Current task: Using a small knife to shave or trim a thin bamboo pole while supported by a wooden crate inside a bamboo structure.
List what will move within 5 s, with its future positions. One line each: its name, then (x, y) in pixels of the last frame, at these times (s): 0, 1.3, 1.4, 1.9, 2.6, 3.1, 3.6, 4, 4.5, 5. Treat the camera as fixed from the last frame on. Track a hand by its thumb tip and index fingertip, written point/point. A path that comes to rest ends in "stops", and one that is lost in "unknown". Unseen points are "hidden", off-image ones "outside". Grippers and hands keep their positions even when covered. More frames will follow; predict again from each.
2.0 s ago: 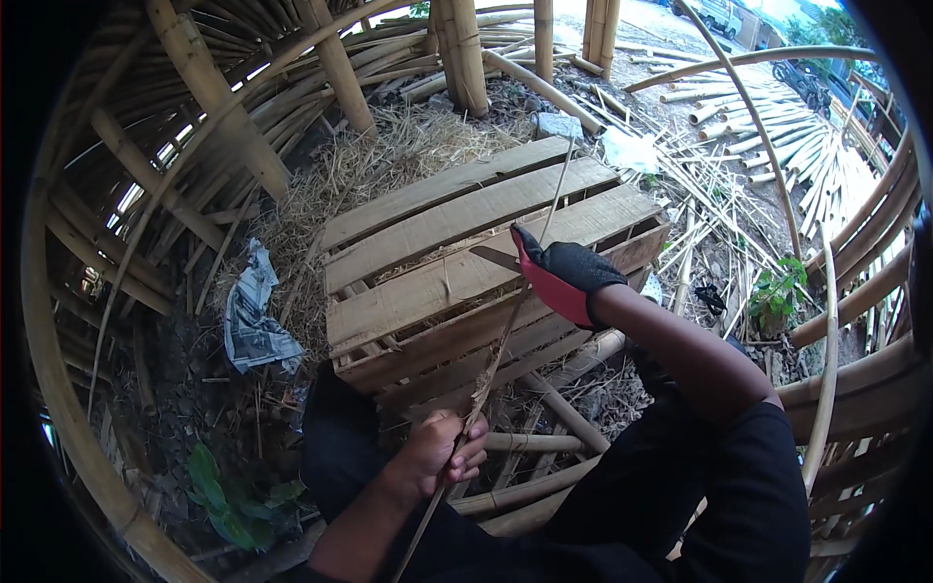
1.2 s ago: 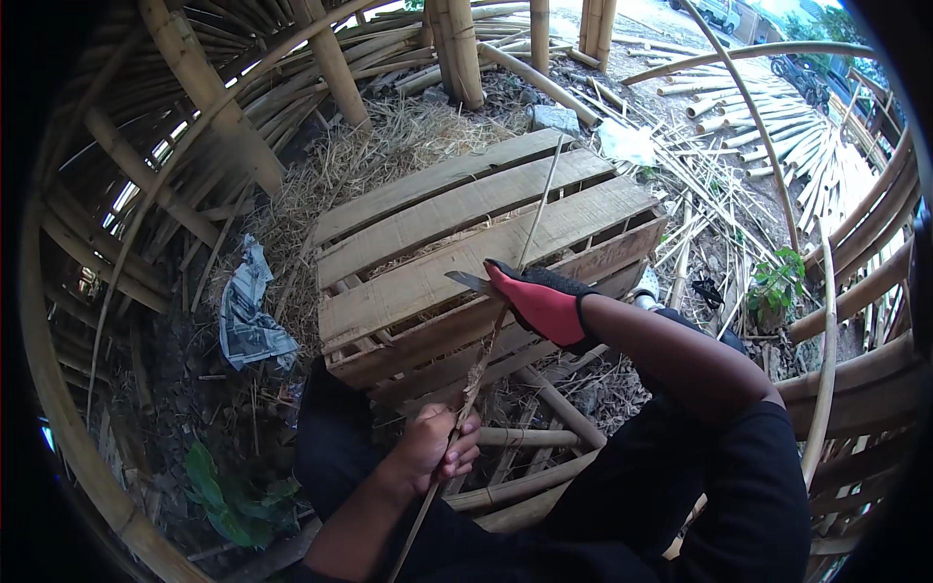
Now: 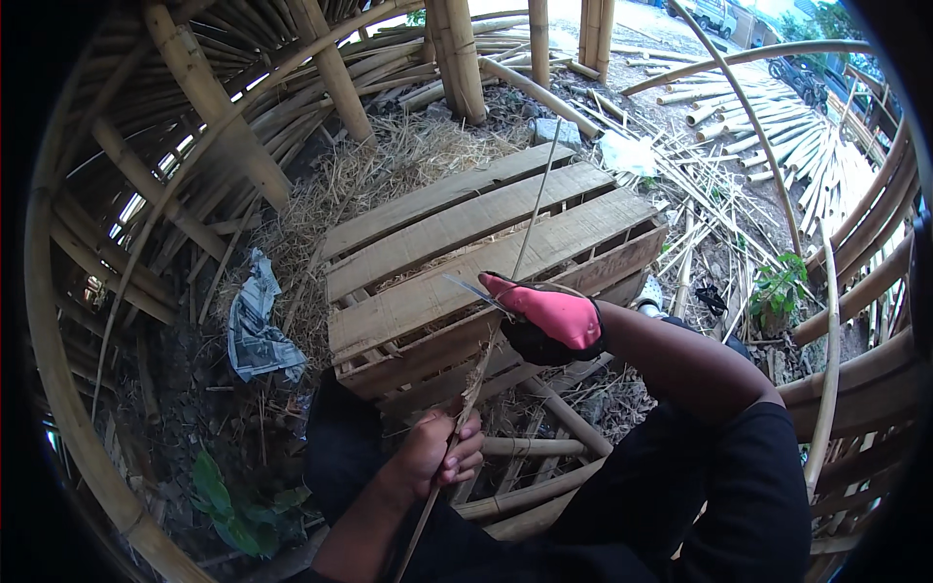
thin bamboo strip: (485, 353) (479, 366) (480, 360) (478, 359) (435, 344) (439, 339) (442, 334) (476, 346) (507, 364) (505, 367)
small knife: (487, 299) (467, 330) (457, 319) (469, 330) (501, 333) (519, 315) (539, 295) (555, 278) (506, 354) (575, 233)
left hand: (464, 413)/(463, 431) (465, 414)/(466, 431) (464, 411)/(469, 426) (457, 399)/(468, 422) (430, 389)/(438, 402) unknown
right hand: (492, 277)/(522, 318) (497, 325)/(481, 282) (495, 335)/(469, 288) (478, 306)/(478, 354) (518, 328)/(538, 298) (612, 322)/(615, 317) (556, 315)/(610, 311) (567, 285)/(599, 291) (525, 313)/(559, 338) (578, 224)/(606, 247)

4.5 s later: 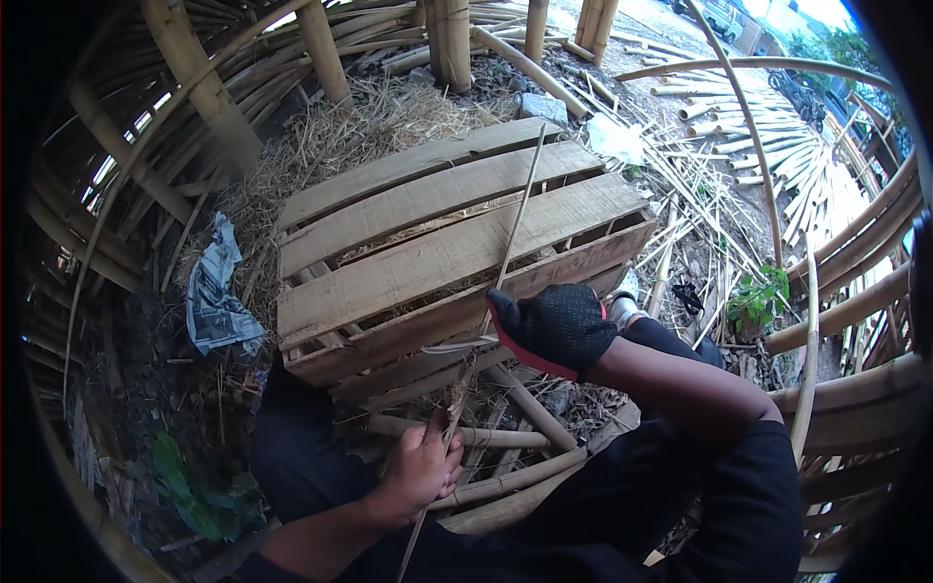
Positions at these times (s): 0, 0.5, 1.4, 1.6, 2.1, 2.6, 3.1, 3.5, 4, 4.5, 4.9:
thin bamboo strip: (472, 357) (470, 361) (470, 359) (459, 358) (484, 373) (455, 395) (440, 380) (424, 372) (409, 366) (395, 353) (444, 354)
small knife: (472, 345) (558, 218) (525, 210) (585, 159) (525, 204) (475, 292) (447, 340) (432, 333) (465, 195) (409, 310) (513, 89)
left hand: (440, 403)/(454, 449) (442, 404)/(453, 449) (443, 398)/(461, 434) (433, 407)/(451, 443) (450, 415)/(471, 458) (422, 367)/(467, 392) (429, 364)/(443, 411) (411, 358)/(423, 406) (397, 357)/(410, 404) (385, 334)/(419, 375) (424, 347)/(436, 387)
right hand: (496, 303)/(531, 331) (562, 208)/(590, 236) (545, 216)/(547, 214) (580, 155)/(612, 170) (519, 229)/(520, 252) (485, 345)/(460, 321) (465, 304)/(468, 291) (443, 276)/(479, 290) (475, 174)/(495, 184) (417, 252)/(462, 269) (499, 60)/(531, 87)

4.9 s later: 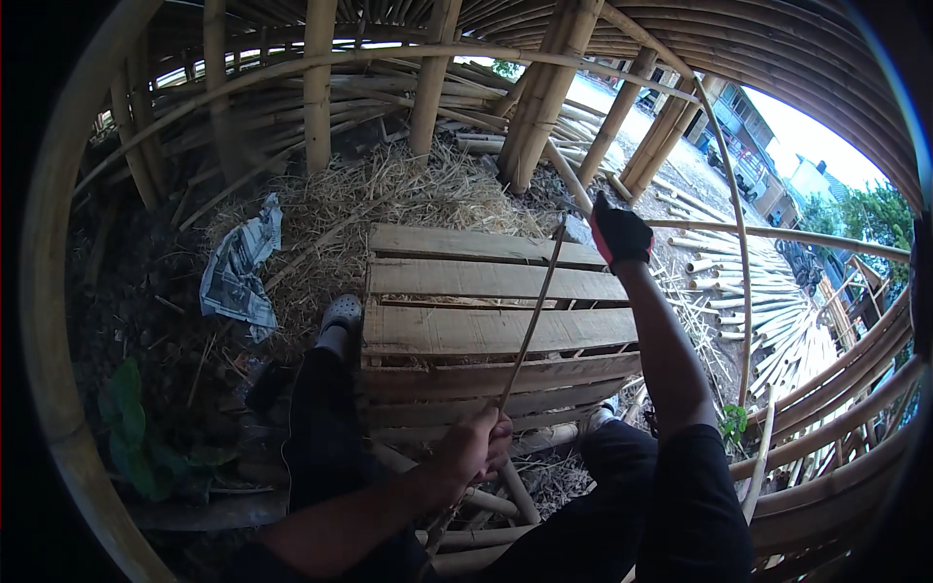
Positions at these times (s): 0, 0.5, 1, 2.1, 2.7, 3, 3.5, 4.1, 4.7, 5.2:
thin bamboo strip: (503, 402) (473, 391) (494, 412) (484, 432) (483, 443) (487, 439) (483, 439) stops
small knife: (588, 223) (498, 320) (594, 229) hidden (522, 310) (563, 267) (502, 355) (565, 274) (526, 313) (550, 306)
left hand: (486, 394)/(490, 426) (464, 383)/(470, 415) (482, 405)/(487, 437) (474, 430)/(477, 458) (479, 449)/(477, 463) (478, 452)/(476, 467) (475, 443)/(474, 463) (472, 444)/(472, 462) stops
right hand: (589, 200)/(598, 225) (517, 288)/(541, 320) (587, 229)/(579, 245) (583, 254)/(596, 284) (540, 295)/(555, 309) (576, 252)/(588, 277) (515, 345)/(524, 346) (570, 259)/(584, 293) (538, 289)/(558, 314) (557, 278)/(573, 311)

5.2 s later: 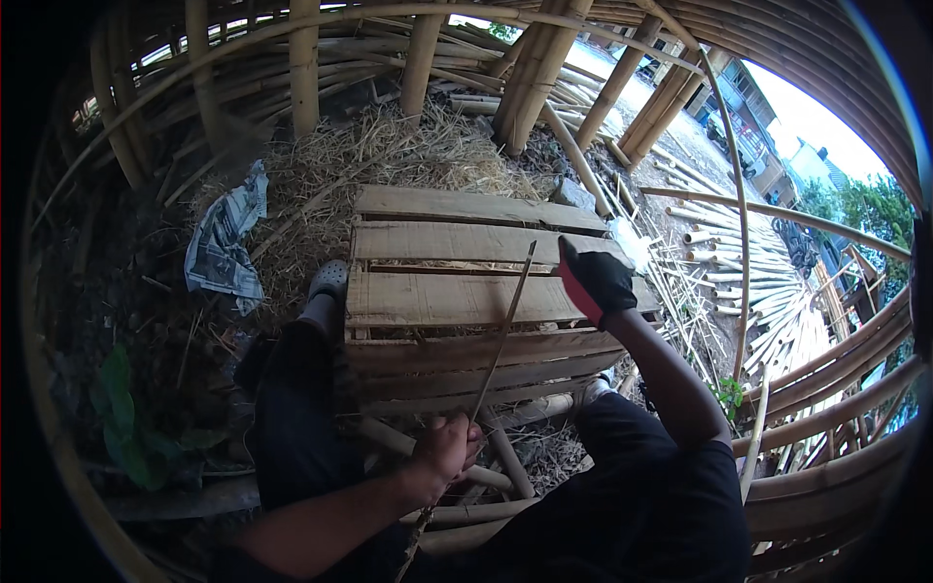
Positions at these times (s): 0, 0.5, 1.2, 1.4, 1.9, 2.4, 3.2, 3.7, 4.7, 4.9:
small knife: (554, 271) (515, 271) (507, 303) (506, 304) (538, 228) (497, 318) (503, 308) (533, 262) (500, 308) (497, 304)
left hand: (465, 412)/(467, 434) (460, 402)/(466, 429) (458, 400)/(464, 428) (458, 397)/(473, 427) (457, 397)/(467, 430) (468, 408)/(467, 425) (462, 394)/(468, 426) (456, 390)/(471, 420) (477, 402)/(479, 419) (476, 399)/(478, 415)
right hand: (563, 241)/(578, 277) (528, 255)/(543, 274) (523, 272)/(544, 296) (515, 280)/(527, 292) (549, 213)/(564, 238) (506, 297)/(517, 300) (523, 275)/(545, 305) (540, 240)/(556, 264) (516, 280)/(522, 280) (515, 272)/(528, 281)

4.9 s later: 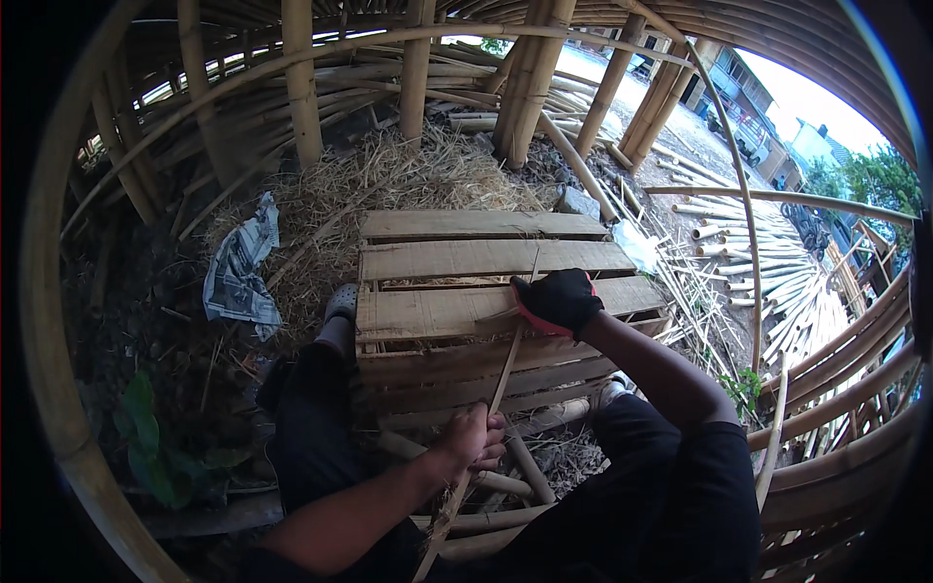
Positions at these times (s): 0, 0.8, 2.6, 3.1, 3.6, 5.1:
small knife: (506, 315) (513, 317) (577, 231) (511, 336) (512, 330) (495, 332)
left hand: (489, 406)/(490, 421) (472, 400)/(482, 426) (481, 415)/(482, 437) (485, 399)/(492, 431) (486, 390)/(496, 421) (490, 384)/(485, 414)
right hand: (520, 283)/(534, 290) (529, 286)/(555, 308) (576, 205)/(590, 232) (526, 318)/(526, 309) (524, 305)/(530, 301) (516, 312)/(539, 313)

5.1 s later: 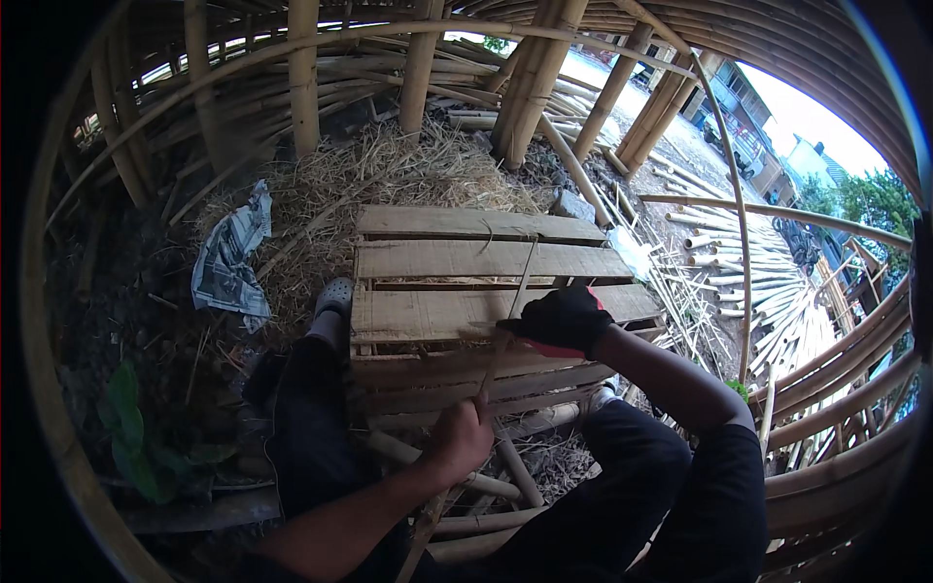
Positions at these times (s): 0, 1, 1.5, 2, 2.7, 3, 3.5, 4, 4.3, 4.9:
thin bamboo strip: (481, 399) (485, 402) (491, 403) (500, 413) (464, 427) (458, 429) (461, 441) (464, 441) (469, 442) (462, 436)
small knife: (493, 335) (523, 287) (566, 286) (536, 290) (499, 358) (480, 379) (480, 379) (492, 357) (523, 306) (486, 379)
left hand: (488, 388)/(481, 418) (493, 394)/(483, 426) (493, 396)/(489, 417) (511, 413)/(507, 436) (474, 385)/(476, 418) (467, 390)/(468, 423) (468, 401)/(471, 435) (465, 406)/(470, 441) (469, 406)/(470, 441) (464, 399)/(471, 428)
right hand: (516, 316)/(537, 317) (538, 282)/(564, 286) (569, 275)/(597, 296) (536, 309)/(527, 320) (515, 343)/(532, 367) (503, 349)/(520, 371) (508, 336)/(520, 348) (510, 330)/(525, 350) (536, 290)/(549, 313) (494, 378)/(523, 391)

